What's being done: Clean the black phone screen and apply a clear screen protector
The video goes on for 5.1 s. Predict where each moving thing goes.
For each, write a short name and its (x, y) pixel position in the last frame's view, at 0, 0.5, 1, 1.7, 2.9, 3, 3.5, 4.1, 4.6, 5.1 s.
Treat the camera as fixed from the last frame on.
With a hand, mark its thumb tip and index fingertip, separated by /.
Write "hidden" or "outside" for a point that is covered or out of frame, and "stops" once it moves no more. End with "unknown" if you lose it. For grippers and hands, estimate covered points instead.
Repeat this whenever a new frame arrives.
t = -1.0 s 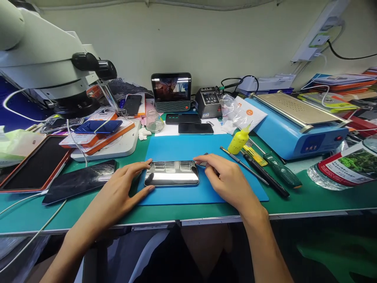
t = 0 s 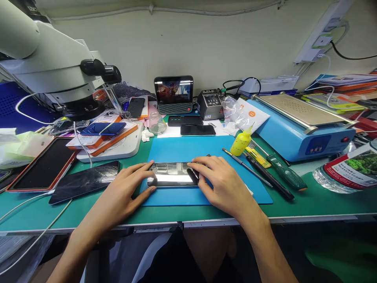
left hand: (153, 188)/(155, 179) (154, 187)/(157, 169) (155, 187)/(158, 164) (154, 186)/(153, 161) (153, 185)/(153, 161) (153, 185)/(153, 162) (155, 186)/(156, 167) (154, 185)/(151, 160) (154, 185)/(153, 161) (151, 190)/(159, 175)
right hand: (201, 173)/(187, 165) (202, 171)/(190, 162) (189, 189)/(175, 178) (193, 184)/(184, 181) (198, 170)/(190, 168) (197, 172)/(189, 170) (195, 173)/(186, 168) (200, 166)/(195, 159) (200, 168)/(194, 162) (199, 170)/(191, 166)

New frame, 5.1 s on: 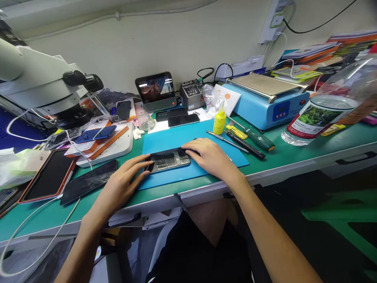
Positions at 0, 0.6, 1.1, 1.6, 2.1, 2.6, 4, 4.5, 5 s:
left hand: (149, 174)/(153, 161) (141, 175)/(153, 164) (139, 177)/(155, 165) (142, 181)/(157, 164) (138, 180)/(154, 165) stops
right hand: (187, 150)/(180, 149) (188, 154)/(182, 154) (193, 146)/(185, 144) (193, 147)/(184, 145) (192, 146)/(184, 146) (179, 167)/(177, 143) stops

